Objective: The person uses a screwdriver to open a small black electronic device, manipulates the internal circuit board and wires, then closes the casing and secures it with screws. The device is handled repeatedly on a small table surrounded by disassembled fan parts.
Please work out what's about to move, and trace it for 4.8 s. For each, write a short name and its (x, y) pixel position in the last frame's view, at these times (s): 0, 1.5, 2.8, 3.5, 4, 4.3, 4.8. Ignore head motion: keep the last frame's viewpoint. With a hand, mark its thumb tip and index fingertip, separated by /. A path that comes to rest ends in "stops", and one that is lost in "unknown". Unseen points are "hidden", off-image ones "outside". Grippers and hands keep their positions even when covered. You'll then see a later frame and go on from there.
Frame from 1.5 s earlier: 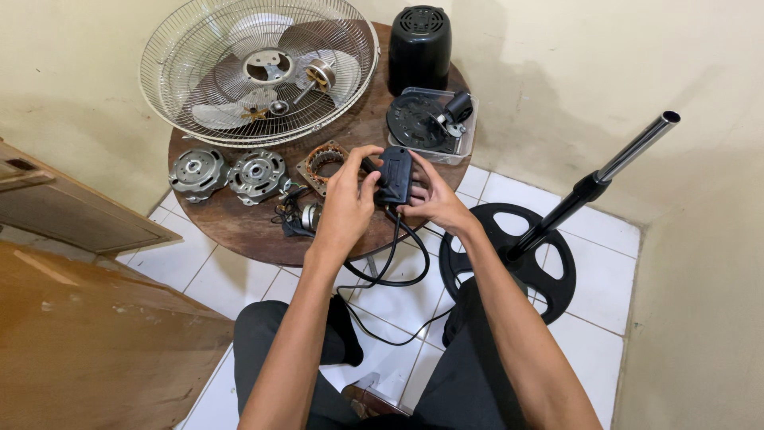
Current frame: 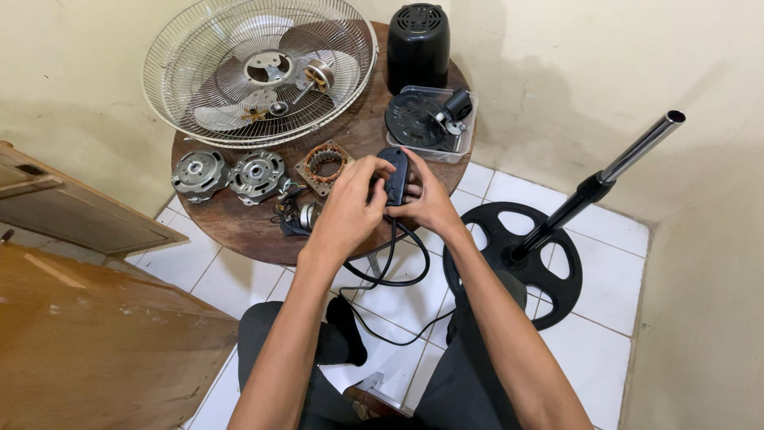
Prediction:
left hand: (382, 183)/(387, 170) (382, 180)/(384, 151) (385, 167)/(377, 151) (390, 184)/(387, 168) (396, 169)/(386, 147) (394, 170)/(399, 145) (393, 179)/(399, 160)
right hand: (386, 213)/(403, 146) (385, 215)/(404, 149) (386, 203)/(401, 149) (406, 184)/(408, 150) (406, 180)/(408, 155) (411, 181)/(413, 154) (406, 186)/(415, 156)

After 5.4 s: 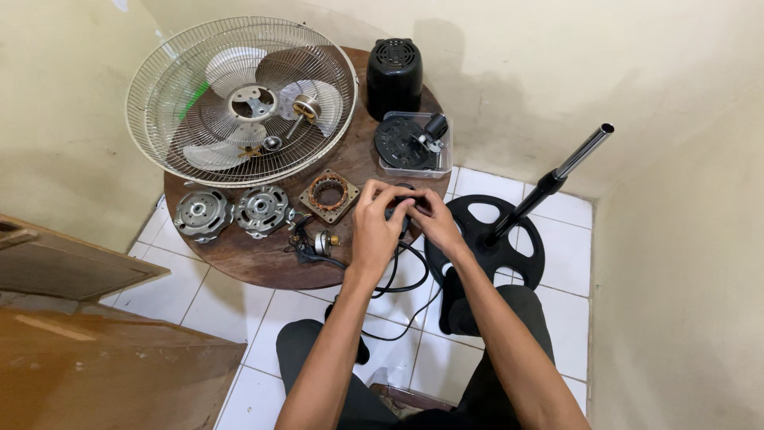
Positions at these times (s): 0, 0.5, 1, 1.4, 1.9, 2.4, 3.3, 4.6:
small black switch box with cord: (401, 207) (408, 216) (409, 216) (410, 211) (411, 214) (418, 211) (405, 219) (405, 214)
left hand: (410, 201)/(408, 189) (407, 216)/(411, 191) (410, 205)/(402, 188) (410, 209)/(407, 189) (406, 200)/(412, 181) (409, 204)/(421, 187) (411, 206)/(425, 186) (412, 202)/(416, 188)
right hand: (407, 206)/(407, 195) (406, 239)/(405, 215) (400, 238)/(409, 195) (400, 237)/(406, 193) (397, 237)/(406, 198) (401, 237)/(409, 200) (408, 241)/(396, 198) (382, 231)/(405, 186)

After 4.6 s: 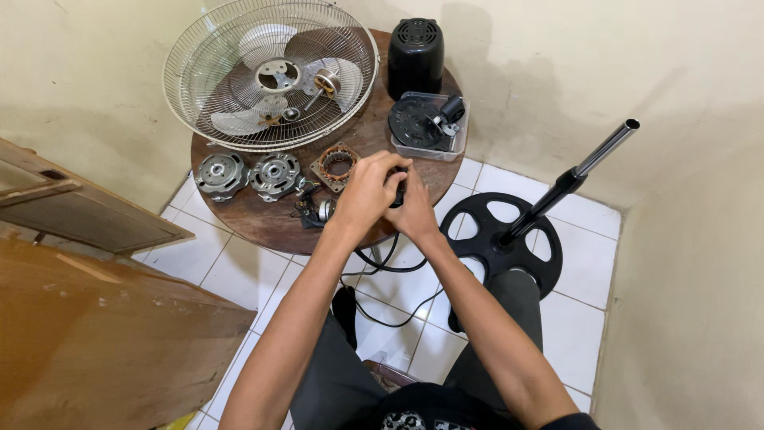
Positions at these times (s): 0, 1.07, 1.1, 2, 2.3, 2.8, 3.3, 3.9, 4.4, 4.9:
small black switch box with cord: (398, 189) (394, 186) (394, 186) (397, 193) (392, 187) (414, 179) (426, 177) (427, 182) (433, 180) (440, 177)
black-handled screwdriver: hidden hidden hidden (388, 176) (377, 175) (382, 192) (392, 206) (389, 208) (390, 215) (394, 208)
left hand: (401, 174)/(406, 160) (382, 176)/(396, 145) (379, 179)/(397, 146) (401, 184)/(392, 175) (392, 182)/(386, 178) (393, 198)/(390, 190) (401, 218)/(401, 201) (393, 219)/(391, 200) (398, 211)/(400, 208) (395, 211)/(392, 204)
right hand: (377, 205)/(404, 163) (403, 179)/(404, 153) (400, 180)/(403, 152) (418, 181)/(411, 180) (409, 177)/(401, 189) (425, 174)/(414, 164) (418, 182)/(416, 178) (417, 185)/(410, 186) (419, 177)/(418, 181) (453, 153)/(424, 175)

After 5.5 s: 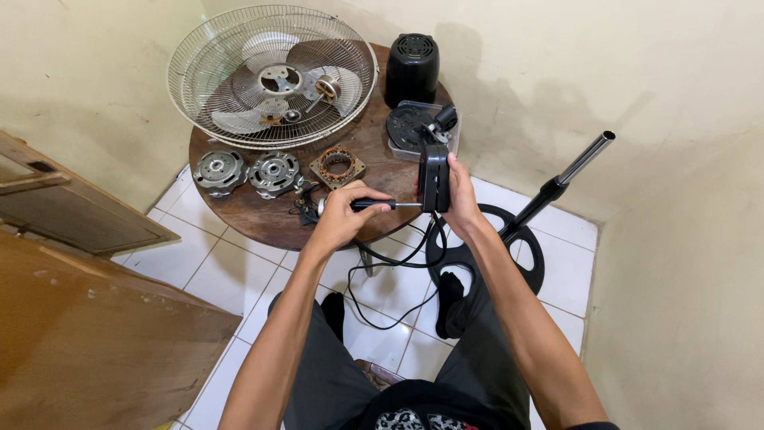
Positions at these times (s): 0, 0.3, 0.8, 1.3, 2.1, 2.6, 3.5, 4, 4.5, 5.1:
small black switch box with cord: (433, 178) (432, 177) (424, 181) (424, 180) (424, 186) (417, 182) (413, 178) (420, 177) (420, 172) (414, 171)
black-handled screwdriver: (386, 204) (385, 206) (377, 206) (374, 204) (371, 196) (398, 217) (378, 221) (385, 205) (376, 204) (365, 183)
left hand: (388, 211)/(388, 199) (386, 204)/(386, 207) (380, 210)/(381, 202) (380, 208)/(379, 198) (372, 204)/(373, 189) (417, 210)/(399, 177) (403, 219)/(381, 169) (407, 204)/(396, 184) (408, 204)/(399, 187) (386, 188)/(379, 177)
right hand: (455, 154)/(419, 174) (453, 151)/(419, 172) (404, 217)/(410, 180) (404, 216)/(410, 185) (430, 168)/(414, 181) (447, 161)/(409, 175) (425, 181)/(408, 184) (434, 175)/(413, 170) (436, 168)/(411, 167) (419, 170)/(409, 173)

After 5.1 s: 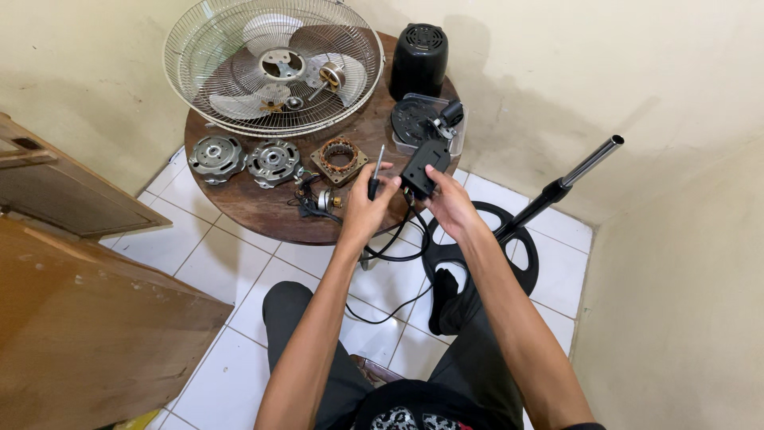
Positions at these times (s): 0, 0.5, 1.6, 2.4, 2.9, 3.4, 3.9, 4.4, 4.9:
small black switch box with cord: (425, 167) (400, 179) (412, 180) stops
black-handled screwdriver: (376, 178) hidden hidden (394, 190) (389, 183) (386, 162) hidden hidden hidden
left hand: (398, 184)/(390, 172) (409, 201)/(383, 172) (416, 195)/(396, 173) (385, 198)/(395, 189) (392, 195)/(389, 180) (398, 156)/(383, 153) (411, 160)/(407, 151) stops
right hand: (431, 167)/(419, 168) (418, 192)/(421, 177) (406, 207)/(433, 157) (410, 210)/(418, 143) (411, 208)/(418, 142) (410, 209)/(425, 143) (407, 210)/(430, 152) (407, 210)/(430, 150) (408, 210)/(424, 150)

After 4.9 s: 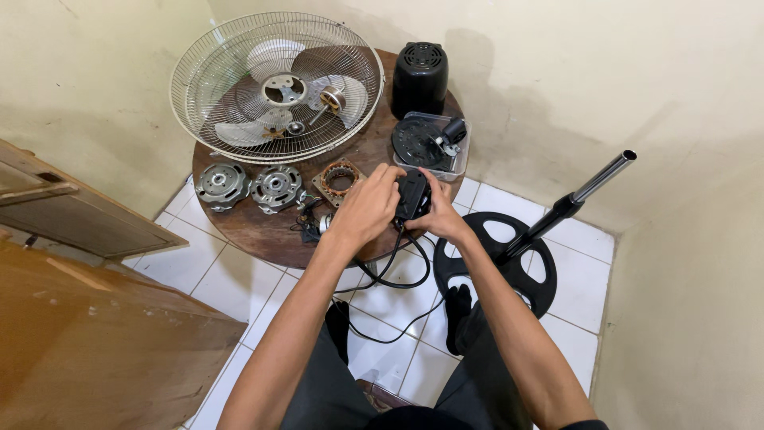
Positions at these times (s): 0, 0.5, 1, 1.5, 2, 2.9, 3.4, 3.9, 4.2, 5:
left hand: (398, 186)/(400, 175) (406, 183)/(404, 162) (407, 182)/(404, 167) (402, 182)/(397, 172) (397, 184)/(402, 168) (396, 176)/(392, 159) (398, 172)/(381, 167) (393, 170)/(377, 163) (392, 179)/(393, 160) (395, 200)/(398, 181)
right hand: (406, 228)/(422, 167) (399, 222)/(424, 165) (397, 222)/(421, 165) (397, 221)/(422, 167) (397, 221)/(423, 165) (395, 222)/(421, 176) (392, 224)/(416, 176) (391, 222)/(404, 184) (398, 220)/(420, 170) (399, 220)/(418, 174)

